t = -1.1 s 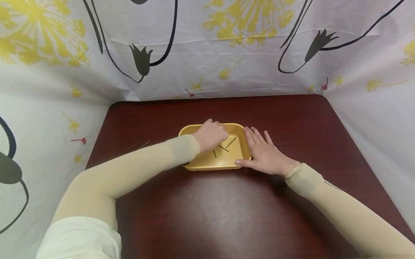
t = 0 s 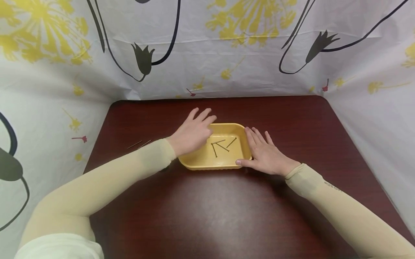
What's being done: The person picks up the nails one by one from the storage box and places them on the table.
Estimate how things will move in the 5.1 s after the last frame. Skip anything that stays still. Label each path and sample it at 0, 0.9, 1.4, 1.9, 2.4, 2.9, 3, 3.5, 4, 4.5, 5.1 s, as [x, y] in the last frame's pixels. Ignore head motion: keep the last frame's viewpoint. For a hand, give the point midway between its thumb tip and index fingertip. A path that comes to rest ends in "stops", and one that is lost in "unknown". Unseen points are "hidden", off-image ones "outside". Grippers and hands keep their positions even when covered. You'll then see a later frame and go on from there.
left hand: [209, 136] [172, 132] [153, 142] [149, 148] [151, 154] [159, 149] [162, 146] [189, 142] [197, 145] [196, 148] [197, 149]

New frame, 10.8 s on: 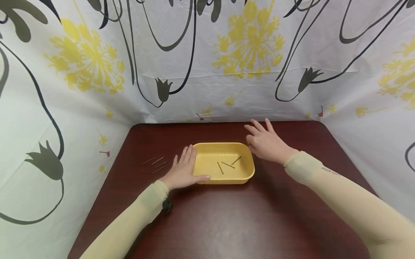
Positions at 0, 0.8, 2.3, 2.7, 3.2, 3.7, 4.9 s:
right hand: [255, 146] [279, 159] [278, 156] [269, 147] [253, 141] [236, 144] [231, 165]

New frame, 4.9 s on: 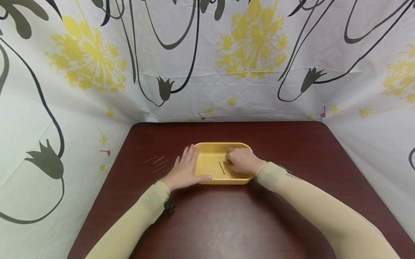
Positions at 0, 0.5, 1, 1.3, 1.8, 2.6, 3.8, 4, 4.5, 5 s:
thin metal nail: [226, 163] [227, 164] [226, 164] [227, 161] [233, 158] [248, 155] [271, 160] [273, 162] [275, 169] [276, 170]
right hand: [233, 165] [234, 166] [234, 166] [234, 163] [240, 159] [256, 157] [279, 163] [282, 166] [284, 172] [284, 172]

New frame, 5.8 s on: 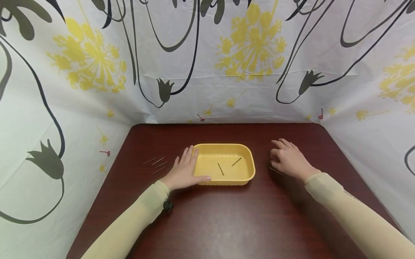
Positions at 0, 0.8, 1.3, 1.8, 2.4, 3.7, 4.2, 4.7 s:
right hand: [277, 161] [260, 149] [251, 145] [243, 145] [232, 151] [226, 167] [226, 167] [223, 169]

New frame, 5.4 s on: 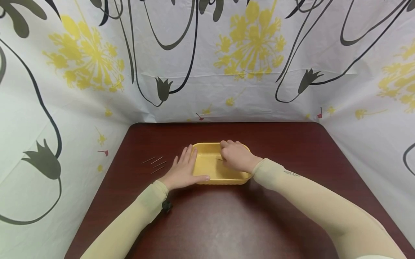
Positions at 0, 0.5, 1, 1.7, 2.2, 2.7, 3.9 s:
thin metal nail: [222, 160] [228, 155] [239, 153] [257, 152] [267, 161] [269, 169] [271, 175]
right hand: [230, 161] [235, 158] [246, 155] [267, 157] [278, 165] [279, 172] [278, 169]

